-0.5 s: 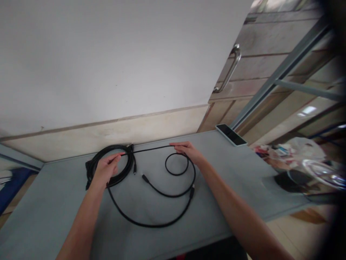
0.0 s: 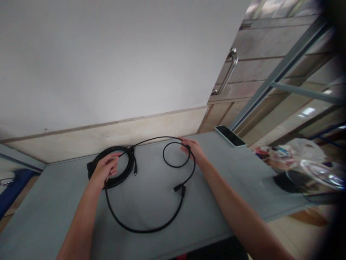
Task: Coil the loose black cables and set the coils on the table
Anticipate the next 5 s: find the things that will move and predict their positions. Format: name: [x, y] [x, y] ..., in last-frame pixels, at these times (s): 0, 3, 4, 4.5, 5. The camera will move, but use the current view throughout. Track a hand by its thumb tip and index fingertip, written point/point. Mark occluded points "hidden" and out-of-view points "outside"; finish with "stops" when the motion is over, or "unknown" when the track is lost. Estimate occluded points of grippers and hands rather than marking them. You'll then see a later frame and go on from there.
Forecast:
thin black cable: [153, 182] [159, 189] [167, 181] [168, 191] [160, 187]
right hand: [182, 142]/[178, 138] [173, 153]/[175, 157] [175, 143]/[177, 150] [166, 156]/[161, 156] [180, 145]/[177, 144]

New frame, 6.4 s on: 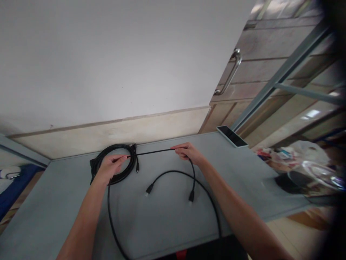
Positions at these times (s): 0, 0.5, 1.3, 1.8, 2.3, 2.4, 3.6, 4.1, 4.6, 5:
thin black cable: [160, 188] [155, 189] [161, 192] [161, 192] [163, 185] [163, 182] [169, 182] [167, 186] [166, 195] [164, 194]
left hand: [127, 157]/[128, 157] [118, 155]/[119, 152] [144, 166]/[147, 166] [136, 164]/[136, 164] [130, 163]/[130, 165] [128, 157]/[129, 159] [146, 164]/[148, 157] [137, 156]/[140, 161] [145, 159]/[145, 155] [144, 161]/[145, 162]
right hand: [176, 150]/[172, 149] [184, 146]/[180, 145] [176, 161]/[171, 161] [181, 161]/[177, 161] [204, 130]/[201, 133] [204, 130]/[201, 134] [170, 156]/[169, 157] [170, 152]/[167, 160] [166, 151]/[166, 158] [167, 151]/[164, 154]

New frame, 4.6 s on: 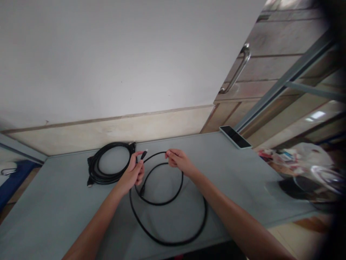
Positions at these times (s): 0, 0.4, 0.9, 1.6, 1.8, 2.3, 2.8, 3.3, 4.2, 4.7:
thin black cable: [165, 198] [164, 197] [163, 204] [161, 203] [161, 205] [161, 188] [161, 208] [164, 183] [162, 176] [162, 179]
left hand: [145, 160]/[145, 154] [144, 161]/[145, 162] [153, 169]/[155, 171] [153, 171]/[155, 175] [154, 169]/[157, 168] [148, 165]/[149, 164] [153, 172]/[154, 174] [149, 166]/[150, 164] [147, 163]/[148, 162] [145, 163]/[146, 165]
right hand: [167, 152]/[167, 159] [168, 151]/[165, 155] [158, 168]/[156, 171] [160, 171]/[163, 176] [159, 165]/[163, 172] [171, 150]/[173, 156] [158, 170]/[160, 176] [175, 146]/[176, 152] [176, 143]/[177, 149] [169, 151]/[167, 155]

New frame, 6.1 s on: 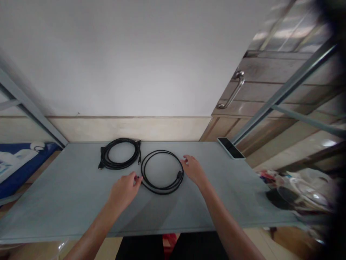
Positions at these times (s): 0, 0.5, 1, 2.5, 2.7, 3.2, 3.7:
thin black cable: [162, 173] [162, 170] [160, 174] [140, 189] [137, 193] [133, 193] [121, 157]
left hand: [142, 178]/[137, 181] [149, 175]/[143, 173] [149, 178]/[145, 171] [96, 186]/[105, 187] [106, 184]/[113, 186] [107, 182]/[113, 192] [103, 146]/[105, 151]
right hand: [182, 160]/[182, 157] [176, 171]/[179, 169] [180, 167]/[184, 164] [170, 181]/[170, 177] [164, 181]/[161, 179] [161, 175]/[160, 174] [139, 147]/[142, 147]

